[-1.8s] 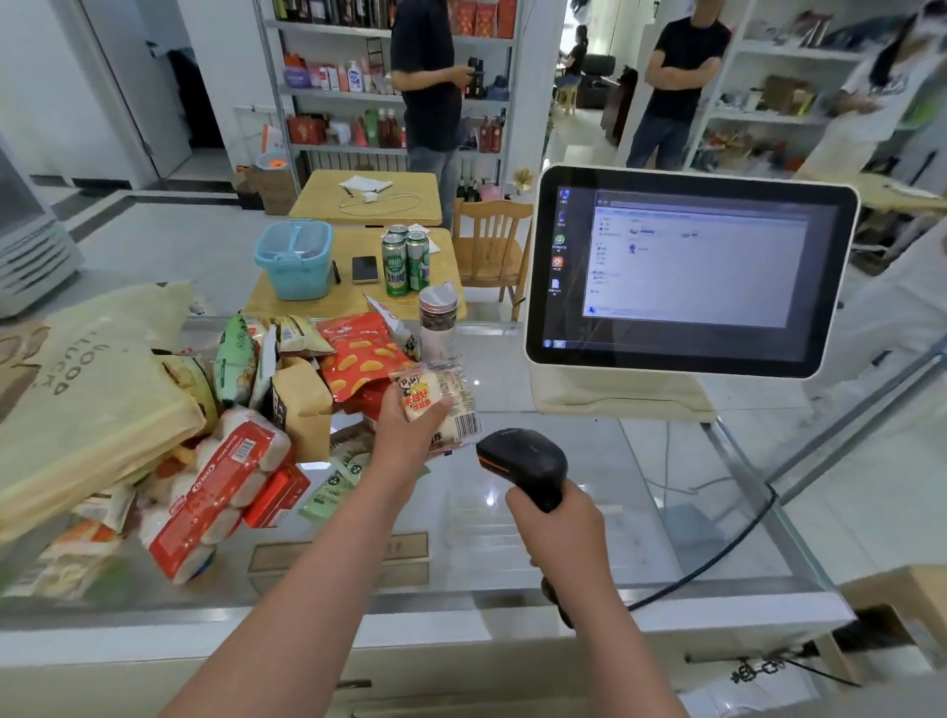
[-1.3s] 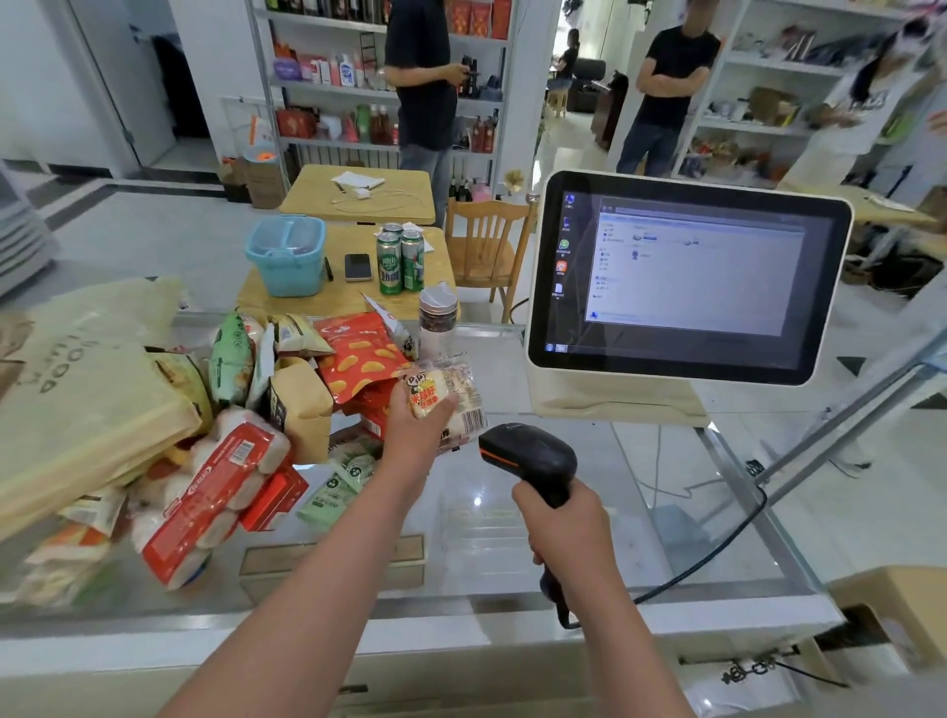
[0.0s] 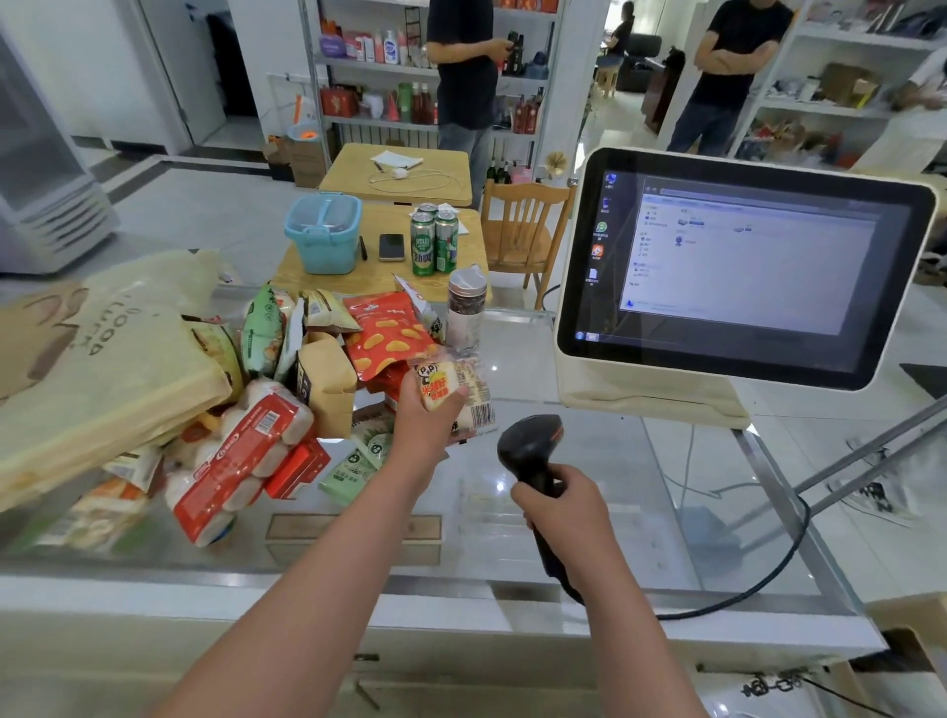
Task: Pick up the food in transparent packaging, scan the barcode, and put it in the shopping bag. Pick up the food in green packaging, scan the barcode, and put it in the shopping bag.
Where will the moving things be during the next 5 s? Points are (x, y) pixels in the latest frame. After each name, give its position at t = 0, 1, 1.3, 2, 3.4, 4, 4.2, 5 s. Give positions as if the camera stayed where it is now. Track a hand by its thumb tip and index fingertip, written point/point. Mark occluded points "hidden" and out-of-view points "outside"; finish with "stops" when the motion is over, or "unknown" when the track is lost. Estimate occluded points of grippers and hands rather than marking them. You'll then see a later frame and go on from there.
snack in transparent packaging: (454, 394) (215, 448) (82, 437) (15, 393) outside hidden hidden hidden
black barcode scanner: (539, 477) (505, 478) stops
yellow capybara shopping bag: (89, 370) (89, 370) (86, 390) (128, 391) (60, 368) (32, 362) (38, 371) (54, 388)
left hand: (463, 387)/(442, 366) (155, 402)/(188, 401) (0, 495)/outside outside/(25, 482) outside outside outside (304, 411)/(312, 437)
right hand: (515, 484)/(523, 473) (229, 444)/(242, 444) (76, 446)/(98, 447) (11, 388)/(33, 394) outside outside outside (371, 475)/(379, 453)

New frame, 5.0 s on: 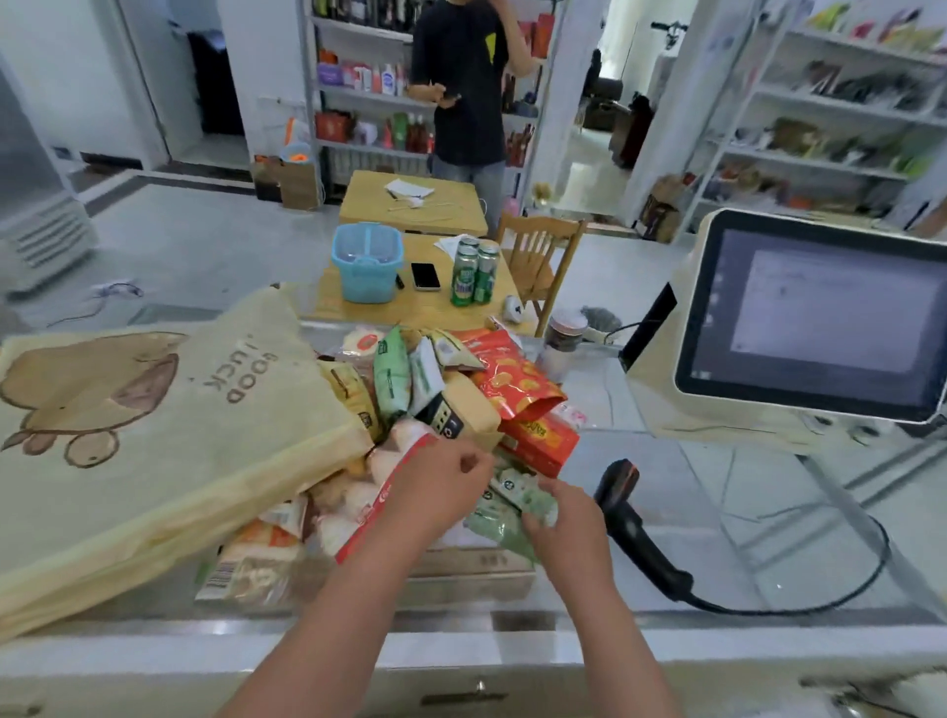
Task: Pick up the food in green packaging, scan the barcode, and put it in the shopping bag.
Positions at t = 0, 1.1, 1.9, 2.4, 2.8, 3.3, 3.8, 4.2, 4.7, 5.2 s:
black barcode scanner: (633, 533) (633, 533) (621, 524) (630, 501) (664, 482) (676, 478) (687, 480) (680, 479) (616, 508) (610, 496)
green and white food pouch: (525, 494) (558, 475) (545, 447) (528, 435) (533, 416) (545, 412) (551, 415) (546, 417) (519, 455) (483, 447)
left hand: (486, 452)/(490, 477) (566, 470)/(566, 492) (570, 450)/(566, 427) (575, 432)/(563, 411) (583, 414)/(567, 395) (589, 411)/(578, 392) (593, 413)/(587, 393) (587, 413)/(579, 392) (566, 452)/(550, 429) (516, 457)/(508, 428)
right hand: (531, 512)/(532, 489) (633, 494)/(637, 502) (630, 550)/(634, 515) (650, 522)/(656, 521) (692, 503)/(691, 509) (694, 499)/(692, 503) (705, 501)/(708, 509) (701, 503)/(702, 507) (641, 533)/(647, 511) (609, 507)/(616, 474)

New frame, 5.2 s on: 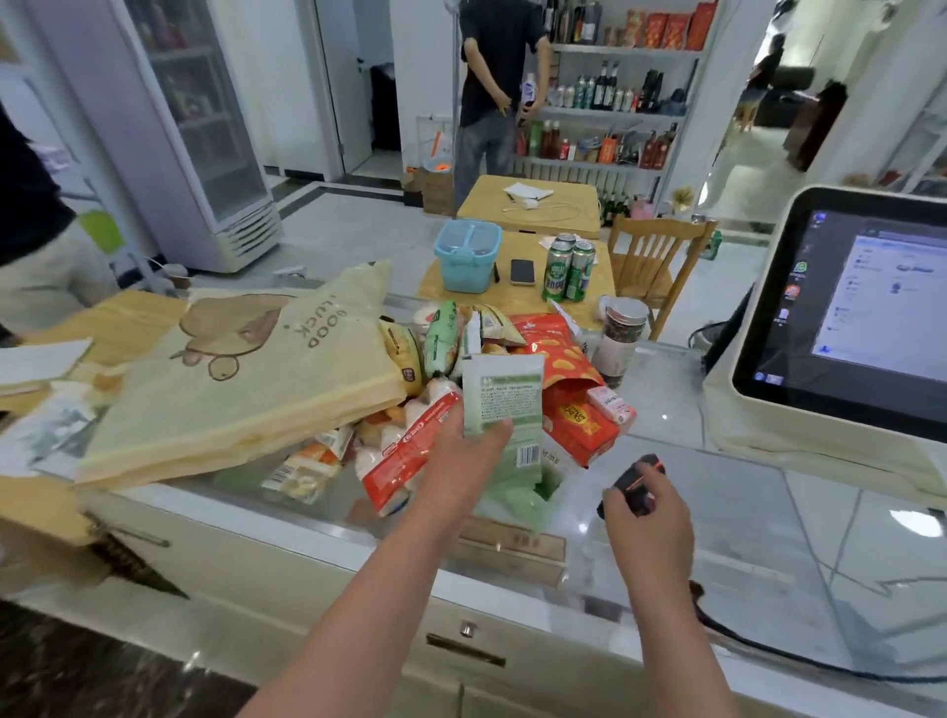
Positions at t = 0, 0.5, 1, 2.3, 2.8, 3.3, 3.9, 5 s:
black barcode scanner: (636, 491) (649, 528) stops
yellow capybara shopping bag: (254, 373) (254, 373) (263, 370) (300, 346) (278, 346) (276, 356) (280, 366) (280, 366)
green and white food pouch: (505, 415) (352, 398) (323, 404) (176, 386) hidden hidden hidden hidden
green and white food pouch: (525, 496) (525, 496) (525, 496) (525, 496) (525, 496) (525, 496) (525, 496) (571, 470)
left hand: (507, 413)/(506, 386) (235, 386)/(240, 361) (240, 448)/(244, 414) (124, 235)/(128, 235) (60, 260)/(67, 265) (190, 351)/(191, 360) (428, 421)/(422, 437) (534, 472)/(568, 548)
right hand: (608, 487)/(628, 460) (315, 405)/(350, 384) (299, 410)/(320, 393) (167, 400)/(175, 381) (185, 306)/(161, 305) (221, 383)/(211, 371) (440, 448)/(444, 429) (575, 498)/(568, 499)

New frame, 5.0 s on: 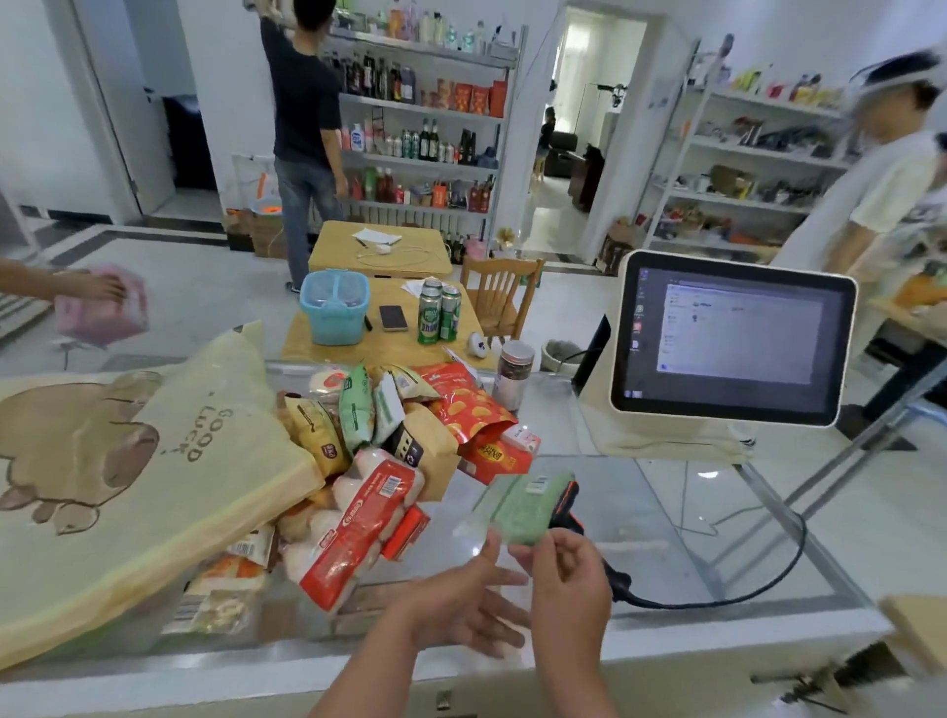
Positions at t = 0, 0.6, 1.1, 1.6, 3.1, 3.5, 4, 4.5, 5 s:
black barcode scanner: (579, 536) (579, 536) (556, 520) (626, 491) (666, 484) (669, 484) (626, 500) (560, 527) (569, 555)
green and white food pouch: (519, 506) (530, 454) (508, 449) (508, 434) (537, 429) (537, 430) (512, 445) (450, 487) (433, 533)
left hand: (494, 518)/(530, 579) (551, 457)/(546, 432) (542, 448)/(535, 427) (541, 433)/(530, 408) (570, 430)/(558, 403) (569, 431)/(562, 405) (546, 449)/(539, 422) (489, 490)/(471, 465) (433, 511)/(437, 494)
right hand: (542, 532)/(537, 535) (537, 531)/(529, 531) (561, 539)/(559, 501) (618, 508)/(628, 507) (655, 508)/(646, 494) (658, 511)/(647, 494) (614, 518)/(612, 499) (556, 555)/(557, 537) (396, 593)/(404, 526)

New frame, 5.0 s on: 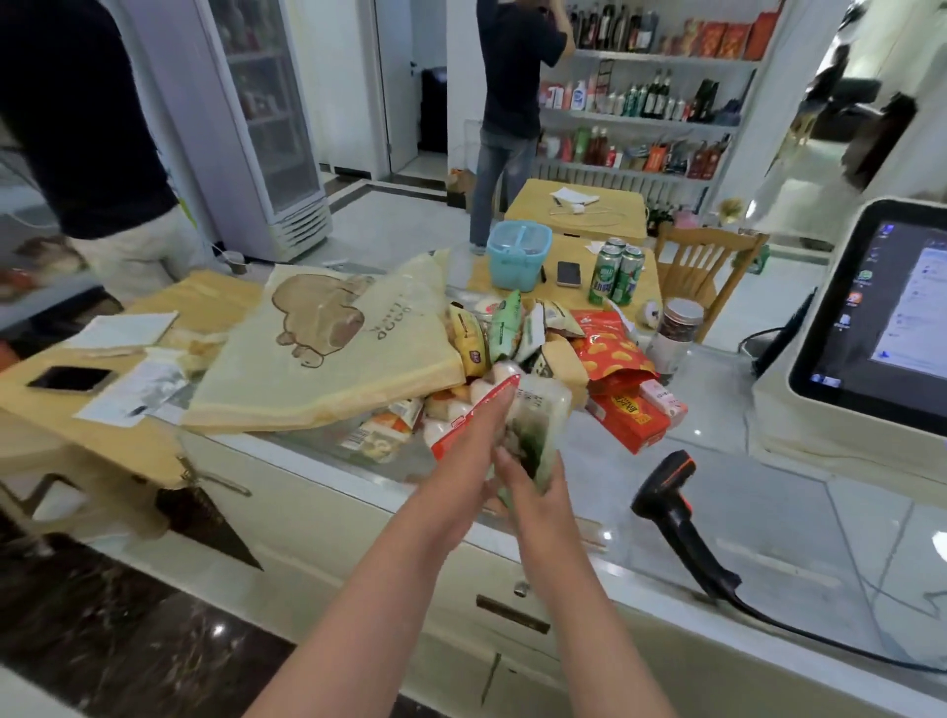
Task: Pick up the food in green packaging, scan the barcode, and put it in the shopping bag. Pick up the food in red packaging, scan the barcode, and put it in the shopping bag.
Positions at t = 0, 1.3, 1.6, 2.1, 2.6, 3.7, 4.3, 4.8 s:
yellow capybara shopping bag: (333, 348) (334, 342) (338, 344) (363, 317) (353, 321) (334, 342) stops
green and white food pouch: (533, 429) (373, 343) (344, 327) (299, 343) hidden hidden hidden hidden
red multipack of small white bottles: (468, 415) (468, 415) (468, 415) (468, 415) (468, 415) (487, 421) stops
left hand: (526, 385)/(540, 387) (329, 418)/(326, 388) (306, 380)/(310, 382) (253, 207)/(262, 214) (227, 202)/(240, 217) (485, 369)/(487, 378) (498, 400)/(496, 389) (489, 432)/(490, 391)
right hand: (483, 448)/(509, 414) (372, 346)/(361, 334) (343, 327)/(341, 322) (282, 347)/(296, 352) (287, 253)/(272, 249) (502, 408)/(520, 410) (513, 392)/(525, 399) (488, 400)/(515, 415)

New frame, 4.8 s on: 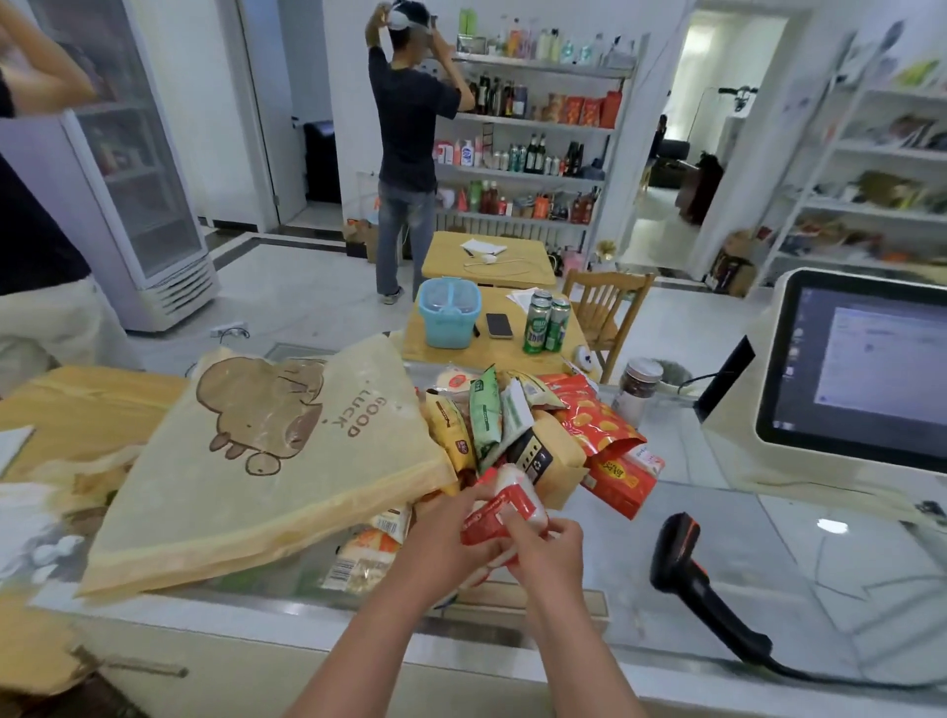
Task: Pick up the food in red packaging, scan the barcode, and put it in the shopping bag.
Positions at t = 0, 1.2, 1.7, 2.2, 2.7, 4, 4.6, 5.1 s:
black barcode scanner: (698, 592) (698, 592) (698, 592) (681, 571) (769, 549) (798, 535) (789, 533) (784, 529)
red multipack of small white bottles: (499, 515) (608, 443) (616, 458) (608, 448) (614, 448) (627, 458) (614, 456) (605, 457)
left hand: (514, 544)/(500, 491) (605, 436)/(614, 450) (658, 459)/(634, 455) (646, 449)/(620, 443) (652, 452)/(618, 435) (669, 462)/(637, 443) (656, 462)/(622, 447) (647, 463)/(612, 450)
right hand: (503, 504)/(531, 514) (687, 460)/(686, 468) (716, 491)/(698, 488) (684, 598)/(692, 560) (745, 567)/(753, 571) (768, 554)/(771, 553) (759, 551)/(763, 551) (756, 549)/(760, 549)

